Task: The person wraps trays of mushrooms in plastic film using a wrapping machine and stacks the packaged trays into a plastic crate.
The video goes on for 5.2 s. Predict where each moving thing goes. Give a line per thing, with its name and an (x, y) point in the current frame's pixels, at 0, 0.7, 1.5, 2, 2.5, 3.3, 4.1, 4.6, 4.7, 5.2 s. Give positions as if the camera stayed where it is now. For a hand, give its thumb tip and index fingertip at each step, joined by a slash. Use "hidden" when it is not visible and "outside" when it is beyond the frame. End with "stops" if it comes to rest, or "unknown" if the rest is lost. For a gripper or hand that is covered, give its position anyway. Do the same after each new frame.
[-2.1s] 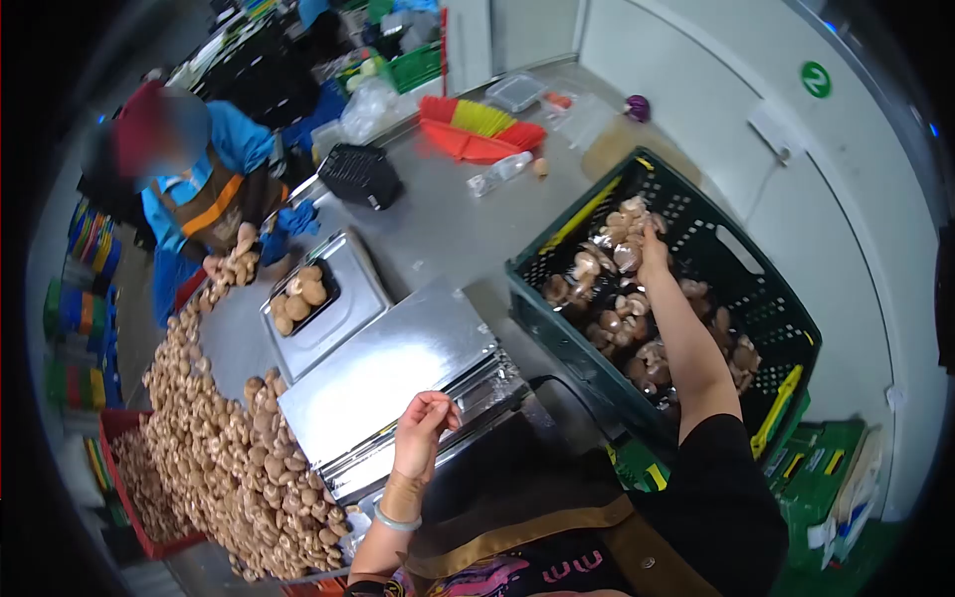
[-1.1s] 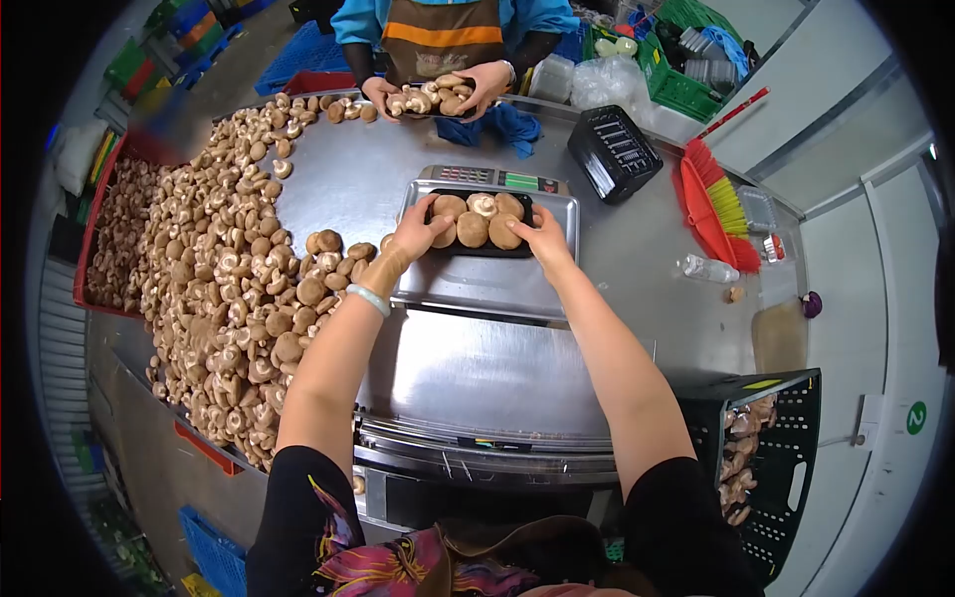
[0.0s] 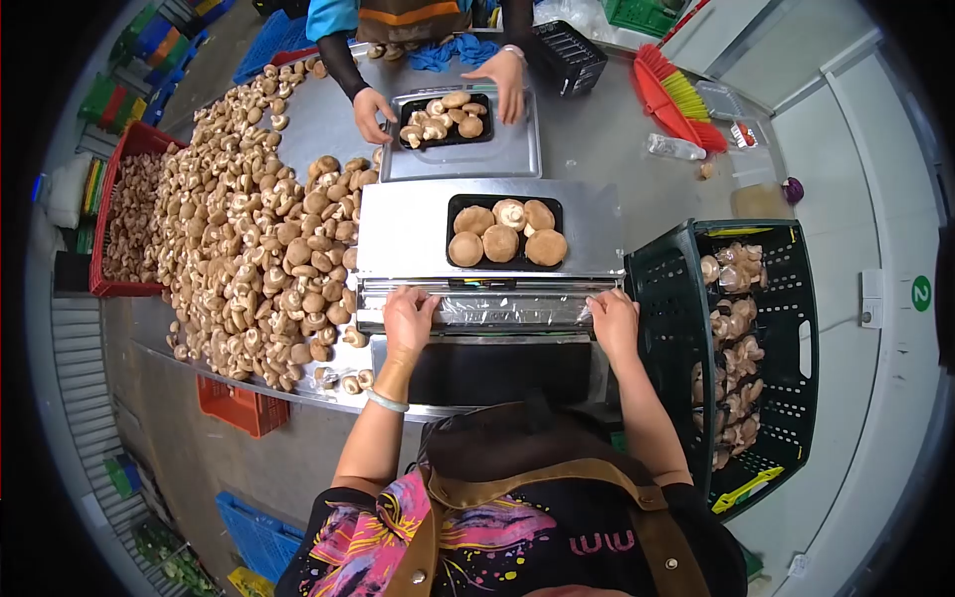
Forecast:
black tray of six large mushrooms: (506, 233) (506, 233) (517, 356) (517, 379) (538, 405) (578, 516) (740, 314) hidden hidden hidden
clear plastic wrapping film: (510, 310) (507, 236) (514, 318) (503, 309) stops
left hand: (435, 299)/(425, 304) (467, 202)/(463, 191) (453, 309)/(447, 329) (461, 365)/(448, 362) (474, 362)/(472, 355) (618, 529)/(632, 515) (605, 381)/(604, 380) (399, 156)/(396, 150) (391, 128)/(384, 125) (415, 102)/(409, 110)
right hand: (591, 299)/(597, 306) (544, 203)/(549, 203) (571, 303)/(570, 312) (574, 361)/(580, 359) (625, 410)/(630, 411) (583, 472)/(582, 458) (769, 324)/(759, 325) (763, 259)/(778, 243) (700, 206)/(708, 181) (475, 120)/(493, 102)

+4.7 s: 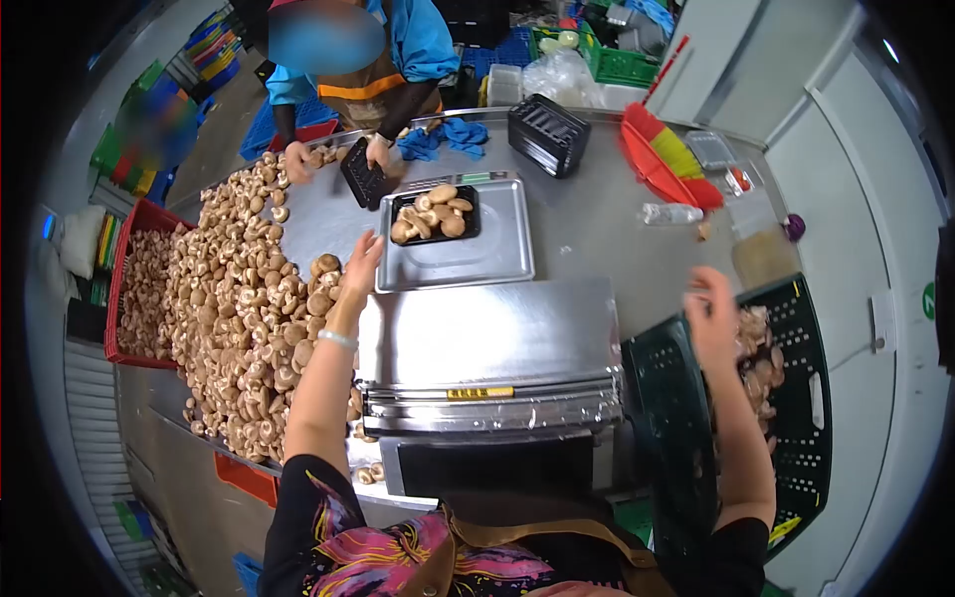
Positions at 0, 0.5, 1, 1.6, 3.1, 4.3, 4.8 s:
black tray of mushrooms: (433, 216) (437, 216) (501, 336) (507, 350) (516, 491) (568, 511) (592, 594)
clear plastic wrapping film: (492, 415) (492, 415) (492, 415) (516, 409) (514, 435) (512, 411) (512, 411)
left hand: (379, 240)/(374, 233) (403, 205)/(399, 210) (447, 334)/(451, 323) (435, 405)/(430, 414) (474, 455)/(465, 463) (556, 490)/(568, 466) outside/(617, 587)
right hand: (690, 301)/(698, 273) (464, 220)/(480, 197) (544, 350)/(561, 315) (595, 401)/(599, 407) (562, 446)/(563, 450) (575, 504)/(573, 496) (627, 585)/(627, 558)

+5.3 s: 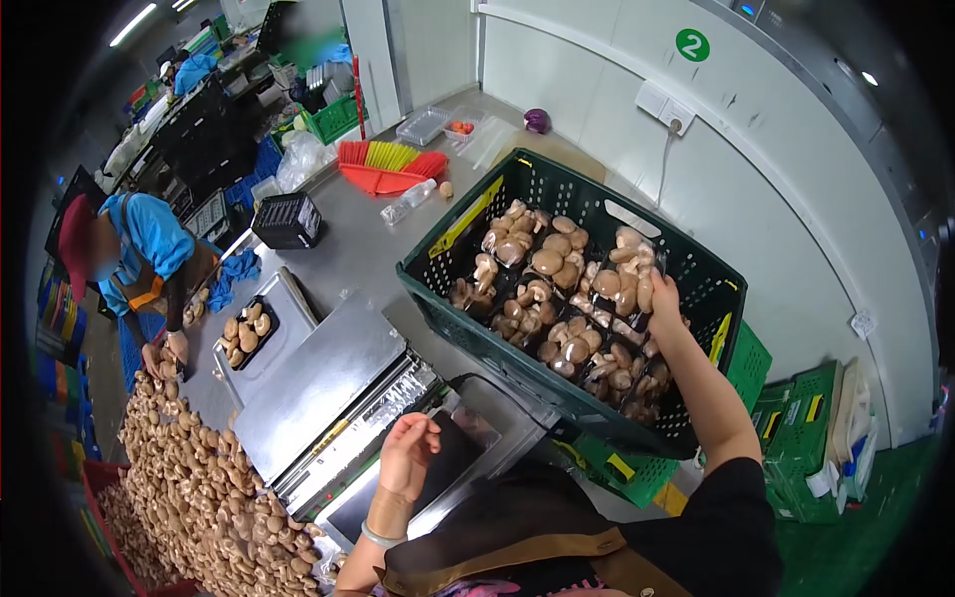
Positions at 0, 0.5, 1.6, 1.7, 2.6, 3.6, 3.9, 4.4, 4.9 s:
black tray of mushrooms: (625, 275) (597, 277) hidden hidden hidden hidden hidden hidden hidden
black tray of mushrooms: (246, 333) (246, 333) (253, 342) (270, 355) (307, 392) (329, 423) (326, 464) (399, 486) (431, 490)
clear plastic wrapping film: (373, 422) (373, 422) (373, 422) (373, 422) (355, 428) (344, 411) (341, 438) (363, 440) (363, 440)
left hand: (424, 423)/(429, 423) (346, 423)/(351, 422) (230, 359)/(232, 358) (244, 373)/(247, 372) (289, 465)/(295, 475) (290, 421)/(298, 423) (280, 462)/(290, 469) (356, 488)/(354, 494) (372, 491)/(367, 485)
right hand: (649, 269)/(645, 270) (613, 280)/(618, 269) (272, 327)/(268, 301) (293, 341)/(290, 314) (395, 377)/(403, 380) (337, 381)/(347, 373) (336, 409)/(351, 409) (423, 440)/(434, 432) (505, 440)/(510, 437)

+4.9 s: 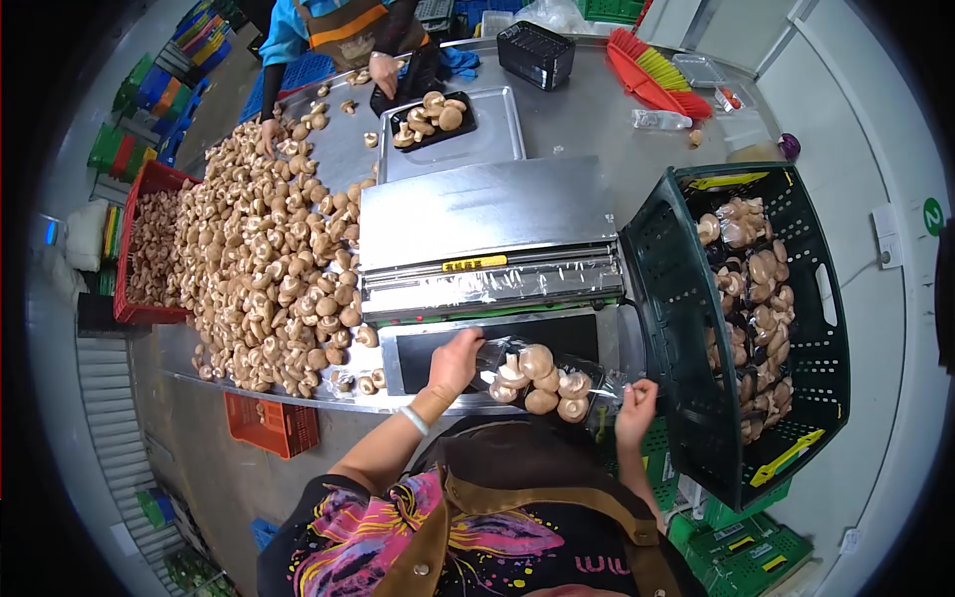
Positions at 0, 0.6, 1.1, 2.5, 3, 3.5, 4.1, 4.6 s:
black tray of mushrooms: (539, 382) (565, 476) (625, 430) hidden hidden hidden hidden hidden
black tray of mushrooms: (431, 121) (431, 121) (431, 121) (435, 120) (485, 183) (502, 211) (502, 211) (504, 247)
clear plastic wrapping film: (500, 284) (500, 284) (500, 284) (500, 284) (500, 284) (512, 288) (500, 172) (509, 246)
left hand: (477, 345)/(479, 335) (567, 433)/(588, 417) (630, 435)/(644, 419) (402, 115)/(400, 123) (439, 177)/(441, 177) (434, 282)/(417, 288) (425, 151)/(430, 160) (463, 219)/(459, 230)
right hand: (629, 384)/(635, 384) (558, 453)/(537, 447) (688, 440)/(702, 383) (457, 108)/(473, 98) (517, 179)/(532, 154) (591, 262)/(606, 265) (570, 143)/(569, 144) (539, 212)/(547, 220)

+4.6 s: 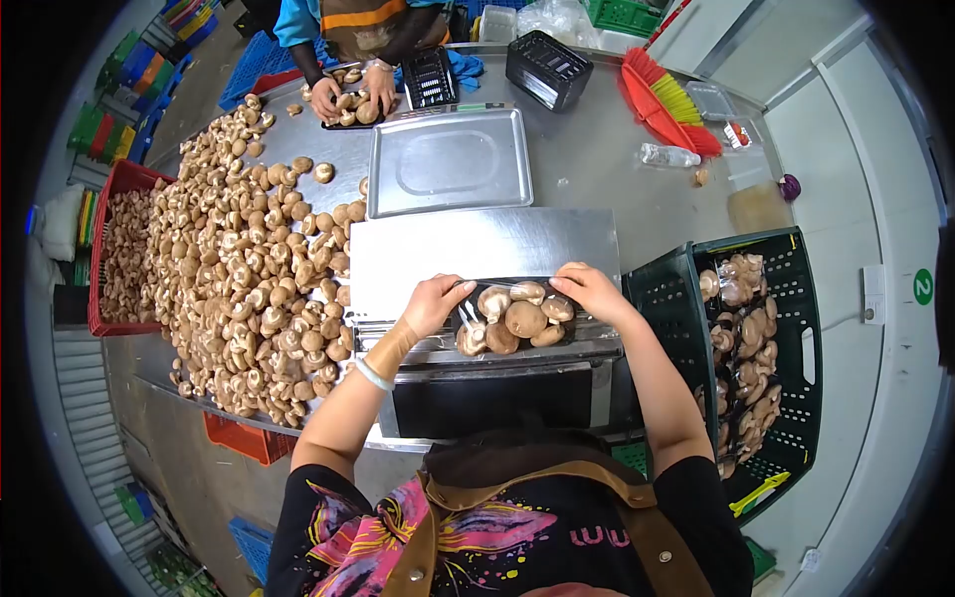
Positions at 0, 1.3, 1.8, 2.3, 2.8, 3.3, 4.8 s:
black tray of mushrooms: (513, 316) (546, 436) (582, 507) (625, 530) (788, 463) (765, 449) hidden
black tray of mushrooms: (355, 106) (355, 106) (355, 106) (355, 106) (355, 106) (355, 106) (476, 212)
clear plastic wrapping film: (513, 303) (505, 343) stops
left hand: (471, 284)/(464, 291) (468, 397)/(465, 394) (588, 485)/(602, 460) (626, 513)/(639, 504) (752, 442)/(765, 440) (737, 434)/(755, 435) (444, 210)/(426, 202)
right hand: (552, 281)/(558, 284) (631, 436)/(633, 433) (566, 502)/(559, 484) (652, 555)/(676, 509) (801, 462)/(820, 465) (773, 439)/(787, 439) (522, 214)/(526, 178)

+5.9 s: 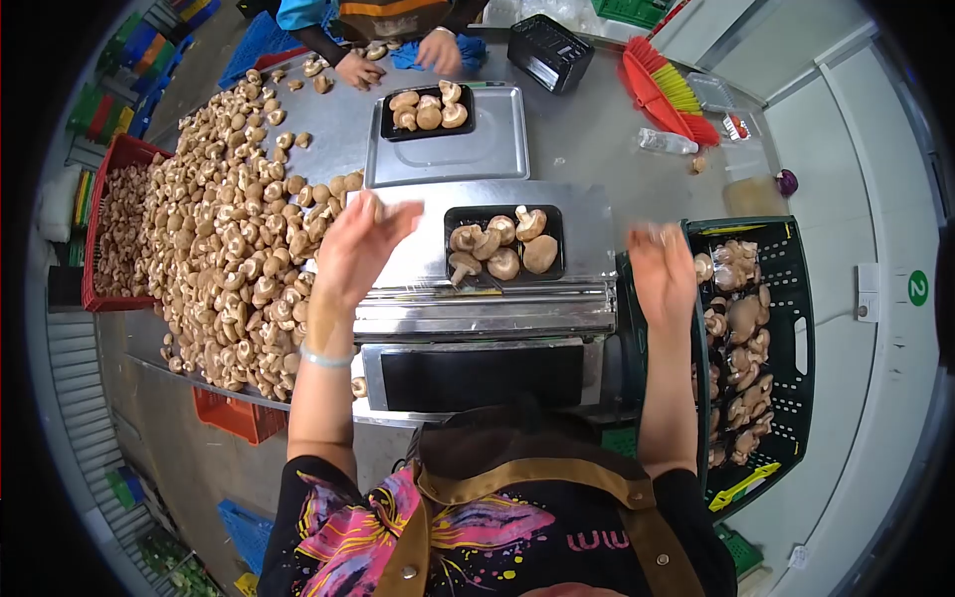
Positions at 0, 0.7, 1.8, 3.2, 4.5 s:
black tray of mushrooms: (504, 245) (507, 284) (509, 396) (680, 395) hidden
clear plastic wrapping film: (507, 254) (507, 270) (494, 314) stops
left hand: (379, 204)/(389, 215) (466, 247)/(460, 252) (434, 363)/(424, 365) (608, 406)/(611, 403) (380, 103)/(382, 110)
right hand: (662, 233)/(657, 240) (555, 253)/(558, 251) (601, 392)/(605, 387) (719, 402)/(715, 388) (497, 137)/(511, 115)

